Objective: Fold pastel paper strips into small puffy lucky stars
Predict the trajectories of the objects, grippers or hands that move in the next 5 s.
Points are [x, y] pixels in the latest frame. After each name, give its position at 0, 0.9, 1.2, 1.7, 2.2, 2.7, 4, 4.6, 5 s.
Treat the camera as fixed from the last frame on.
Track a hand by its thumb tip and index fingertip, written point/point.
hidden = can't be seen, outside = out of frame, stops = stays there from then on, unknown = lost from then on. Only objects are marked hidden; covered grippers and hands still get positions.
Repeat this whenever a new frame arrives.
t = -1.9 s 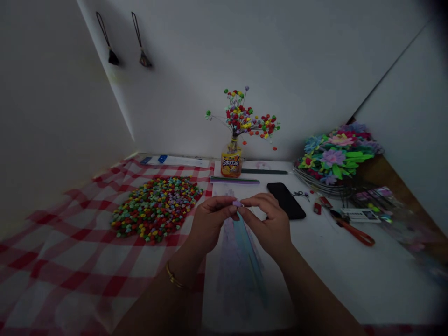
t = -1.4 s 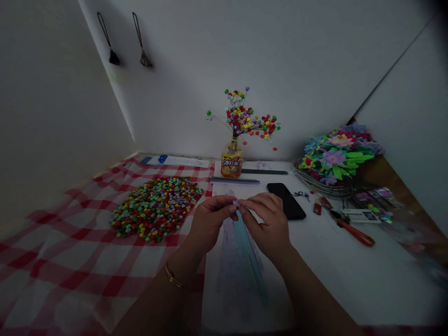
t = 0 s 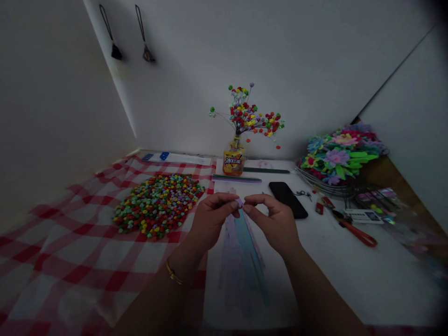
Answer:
small folded lilac paper star: [239, 203] [246, 216] [245, 214] [246, 213] [242, 212] [242, 211] [241, 214] [240, 212] [243, 205]
left hand: [238, 205]/[238, 199] [246, 225]/[244, 215] [245, 222]/[244, 211] [242, 214]/[243, 213] [237, 214]/[239, 215] [239, 214]/[238, 216] [239, 212]/[235, 216] [240, 212]/[237, 217] [243, 212]/[240, 208]
right hand: [246, 207]/[245, 202] [248, 217]/[251, 219] [247, 216]/[252, 219] [250, 215]/[253, 217] [249, 213]/[249, 212] [244, 214]/[241, 207] [242, 218]/[242, 211] [244, 212]/[243, 213] [247, 206]/[248, 209]

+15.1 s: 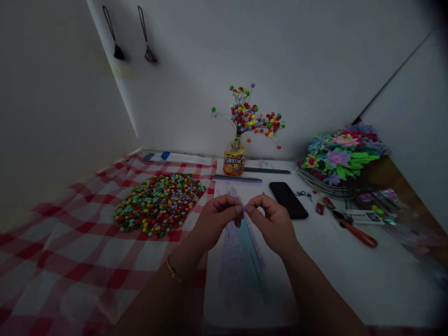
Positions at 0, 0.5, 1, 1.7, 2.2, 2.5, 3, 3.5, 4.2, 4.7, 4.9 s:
left hand: [242, 208]/[241, 210] [242, 207]/[242, 208] [241, 205]/[240, 207] [244, 213]/[245, 202] [243, 212]/[247, 205] [244, 213]/[248, 206] [244, 213]/[251, 204] [242, 209]/[242, 200] [242, 210]/[241, 202] stops

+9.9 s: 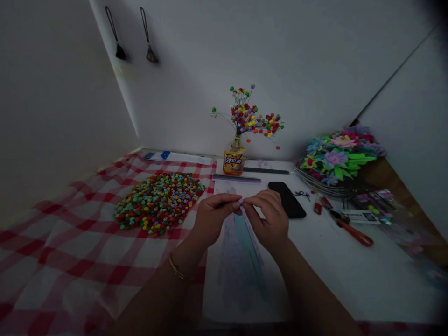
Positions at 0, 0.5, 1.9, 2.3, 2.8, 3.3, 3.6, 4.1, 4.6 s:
left hand: [238, 205]/[240, 198] [241, 207]/[242, 204] [240, 209]/[238, 197] [236, 204]/[237, 199] [237, 204]/[237, 208] [237, 202]/[237, 206] [237, 204]/[235, 209] [236, 204]/[237, 200] [233, 204]/[234, 202]

